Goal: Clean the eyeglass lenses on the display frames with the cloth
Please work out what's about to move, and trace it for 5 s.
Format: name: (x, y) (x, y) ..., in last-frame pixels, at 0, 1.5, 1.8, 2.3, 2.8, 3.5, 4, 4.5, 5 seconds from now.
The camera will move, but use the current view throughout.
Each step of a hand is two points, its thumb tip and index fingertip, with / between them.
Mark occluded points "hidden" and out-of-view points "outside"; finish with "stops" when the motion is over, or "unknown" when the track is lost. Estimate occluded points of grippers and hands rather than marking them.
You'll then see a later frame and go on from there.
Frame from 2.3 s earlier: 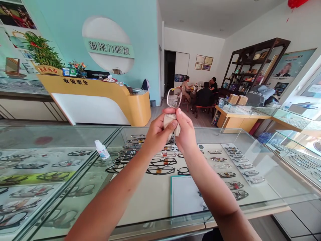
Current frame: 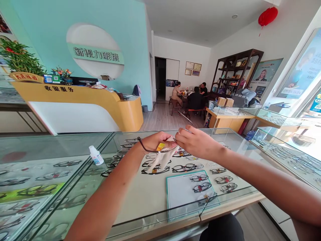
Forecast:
clear pink-rimmed eyeglasses with yellow tag: (170, 143) (167, 170) (170, 171) (172, 174) (176, 143) (169, 127) (166, 129) (165, 130) (183, 114)
beige cleaning cloth: (164, 153) (161, 174) (164, 171) (169, 175) (171, 143) (162, 126) (161, 126) (159, 133) (158, 143)
left hand: (180, 149)/(170, 147) (176, 163)/(168, 163) (180, 159)/(173, 161) (182, 151)/(183, 146) (175, 131)/(177, 129) (160, 114)/(163, 114) (165, 121)/(164, 119) (160, 113)/(158, 126) (168, 131)/(163, 137)
right hand: (180, 143)/(178, 141) (176, 168)/(173, 168) (179, 166)/(175, 165) (180, 169)/(177, 168) (182, 146)/(181, 147) (165, 125)/(163, 128) (163, 127)/(163, 131) (165, 128)/(165, 132) (185, 113)/(184, 116)

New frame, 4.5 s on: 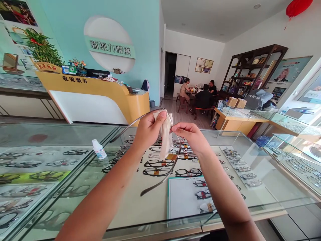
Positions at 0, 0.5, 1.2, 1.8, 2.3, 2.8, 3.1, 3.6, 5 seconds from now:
clear pink-rimmed eyeglasses with yellow tag: (172, 131) (194, 114) (198, 111) (192, 114) (185, 119) (169, 115) (172, 111) (183, 114) (176, 109)
beige cleaning cloth: (165, 134) (163, 145) (186, 191) (182, 192) stops
left hand: (167, 111)/(164, 125) (175, 133)/(169, 138) (195, 204)/(194, 197) (185, 138)/(186, 132) (173, 123)/(175, 121) (147, 108)/(147, 109) (147, 107)/(146, 108) (157, 115)/(154, 110) (163, 116)/(155, 103)
right hand: (172, 129)/(172, 133) (197, 113)/(195, 117) (202, 109)/(199, 112) (194, 114)/(193, 117) (190, 115)/(187, 117) (194, 122)/(191, 111) (191, 117)/(189, 115) (207, 114)/(211, 113) (199, 117)/(199, 111)

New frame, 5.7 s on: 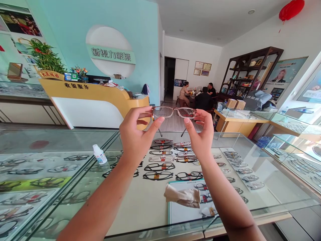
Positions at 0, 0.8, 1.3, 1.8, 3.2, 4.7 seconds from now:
left hand: (162, 119)/(153, 108) (166, 123)/(155, 108) (164, 120)/(153, 105) (168, 122)/(155, 109) stops

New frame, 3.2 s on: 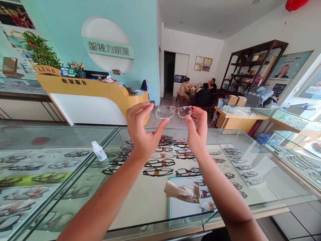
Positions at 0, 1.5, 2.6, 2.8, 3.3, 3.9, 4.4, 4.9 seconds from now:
clear pink-rimmed eyeglasses with yellow tag: (175, 111) (173, 110) (171, 115) (171, 115) (170, 118) (176, 125) stops
left hand: (168, 120)/(154, 106) (168, 120)/(149, 106) (169, 122)/(153, 105) (169, 122)/(154, 106) (169, 123)/(155, 105) (176, 130)/(164, 109) (176, 130)/(166, 109) (170, 124)/(163, 108)
right hand: (187, 116)/(191, 110) (191, 115)/(192, 108) (194, 117)/(193, 117) (193, 118)/(193, 118) (190, 119)/(188, 118) (181, 124)/(178, 129) (179, 125)/(176, 129) (180, 123)/(179, 128)

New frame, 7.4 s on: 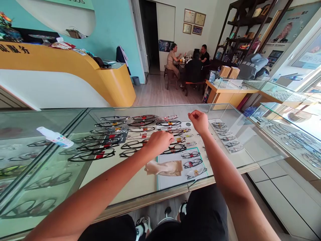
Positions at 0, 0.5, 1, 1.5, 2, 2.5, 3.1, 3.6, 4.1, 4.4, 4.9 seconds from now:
clear pink-rimmed eyeglasses with yellow tag: (171, 139) (169, 136) (170, 134) (144, 121) (139, 123) (144, 127) (140, 123) (141, 123) (145, 124) (144, 125) (137, 122)
left hand: (173, 139)/(171, 143) (170, 132)/(170, 133) (171, 131)/(172, 133) (142, 122)/(143, 121) (136, 127)/(141, 126) (142, 131)/(144, 129) (136, 125)/(137, 126) (137, 126)/(141, 125) (142, 129)/(143, 130) (141, 129)/(143, 128) (136, 126)/(139, 125)
right hand: (189, 114)/(192, 119) (186, 116)/(190, 120) (189, 116)/(191, 119) (191, 119)/(193, 121) (150, 127)/(155, 132) (144, 138)/(146, 140) (162, 121)/(161, 121) (156, 128)/(155, 123) (149, 136)/(142, 126) (150, 135)/(144, 125) (151, 134)/(149, 126)

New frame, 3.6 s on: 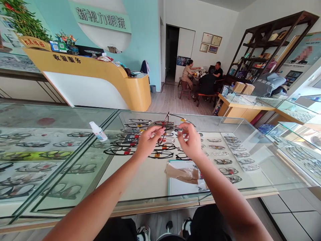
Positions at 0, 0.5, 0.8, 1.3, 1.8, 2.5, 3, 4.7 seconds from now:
clear pink-rimmed eyeglasses with yellow tag: (167, 127) (170, 129) (169, 129) (164, 126) (154, 121) (164, 128) (171, 132) (184, 125)
small white spray bottle: (98, 132) (98, 132) (98, 132) (98, 132) (98, 132) (98, 132) (98, 132) (100, 118)
left hand: (164, 129)/(164, 129) (168, 133)/(167, 134) (168, 132)/(167, 132) (164, 130)/(163, 129) (156, 123)/(154, 124) (166, 131)/(164, 130) (169, 136)/(164, 130) (118, 111)/(115, 113)
right hand: (180, 133)/(179, 128) (172, 139)/(167, 130) (173, 139)/(169, 129) (173, 138)/(172, 131) (175, 137)/(173, 132) (169, 140)/(169, 132) (168, 141)/(166, 140) (181, 130)/(174, 131)

